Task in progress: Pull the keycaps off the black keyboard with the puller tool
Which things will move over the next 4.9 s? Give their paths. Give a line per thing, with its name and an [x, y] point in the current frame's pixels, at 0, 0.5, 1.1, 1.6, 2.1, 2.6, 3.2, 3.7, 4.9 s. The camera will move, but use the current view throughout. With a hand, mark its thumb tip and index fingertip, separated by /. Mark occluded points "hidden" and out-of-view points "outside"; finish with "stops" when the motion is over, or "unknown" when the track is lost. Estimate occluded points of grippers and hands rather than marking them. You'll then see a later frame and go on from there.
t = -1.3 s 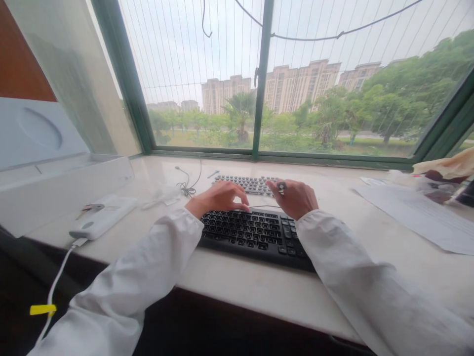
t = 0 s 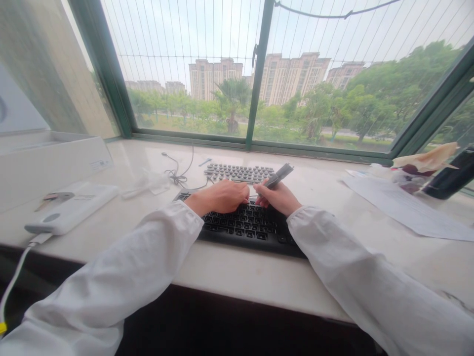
dark gray keycap puller tool: [277, 178] [276, 177] [274, 179] [273, 179] [273, 179] [273, 177] [271, 175] [261, 170] [256, 176]
right hand: [254, 186]/[259, 196] [254, 189]/[259, 196] [255, 190]/[257, 196] [255, 190]/[257, 198] [256, 188]/[256, 198] [255, 188]/[255, 202] [250, 186]/[256, 198] [246, 183]/[251, 194] [245, 185]/[248, 194]

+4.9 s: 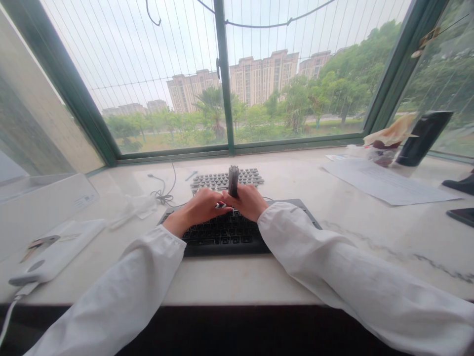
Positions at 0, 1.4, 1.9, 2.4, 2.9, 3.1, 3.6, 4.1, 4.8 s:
dark gray keycap puller tool: [233, 182] [236, 185] [222, 186] [223, 183] [241, 168] [240, 188] [238, 191] [258, 185] [251, 194]
small black keycap: hidden hidden hidden hidden [225, 199] [226, 199] [227, 196] [224, 192] [231, 169]
left hand: [230, 209]/[232, 207] [228, 207]/[234, 206] [227, 207]/[228, 206] [227, 208]/[225, 210] [224, 202]/[226, 198] [223, 201]/[225, 196] [224, 199]/[225, 195] [223, 195]/[222, 194] [233, 168]/[232, 169]
right hand: [225, 193]/[230, 200] [225, 195]/[233, 201] [222, 200]/[226, 199] [222, 198]/[224, 197] [232, 182]/[233, 181] [232, 185]/[235, 184] [229, 193]/[234, 187] [265, 182]/[265, 177] [263, 190]/[260, 188]

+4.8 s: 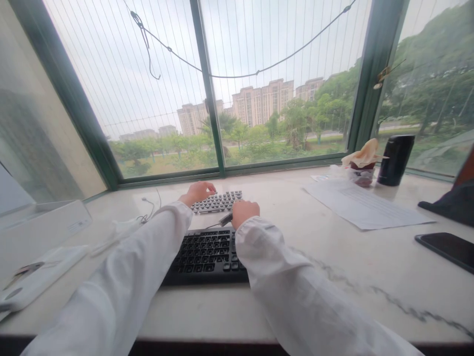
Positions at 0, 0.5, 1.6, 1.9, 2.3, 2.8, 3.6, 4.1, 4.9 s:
dark gray keycap puller tool: [227, 219] [225, 224] [222, 226] [221, 224] [220, 225] [219, 224] [219, 211] [223, 200] [218, 207]
left hand: [216, 193]/[216, 193] [224, 192]/[222, 191] [221, 191]/[221, 191] [223, 192]/[223, 192] [224, 192]/[223, 193] [220, 186]/[220, 186] [185, 234]/[189, 227] [196, 239]/[198, 234] [195, 239]/[199, 233]
right hand: [237, 215]/[236, 212] [238, 217]/[235, 216] [234, 220]/[232, 217] [233, 218]/[230, 215] [231, 220]/[229, 216] [231, 220]/[229, 214] [211, 208]/[220, 208] [205, 210]/[209, 212] [201, 221]/[205, 221]

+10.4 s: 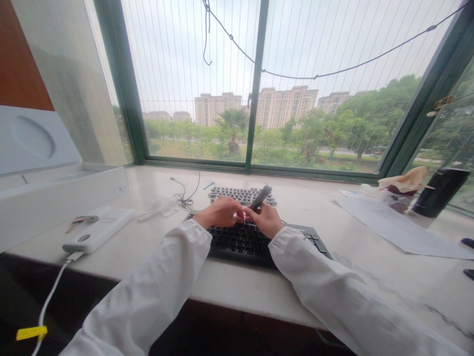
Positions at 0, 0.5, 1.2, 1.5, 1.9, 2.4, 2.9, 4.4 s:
right hand: [244, 209]/[245, 211] [243, 210]/[247, 213] [246, 223]/[248, 214] [246, 224]/[250, 215] [246, 222]/[249, 213] [248, 226]/[250, 213] stops

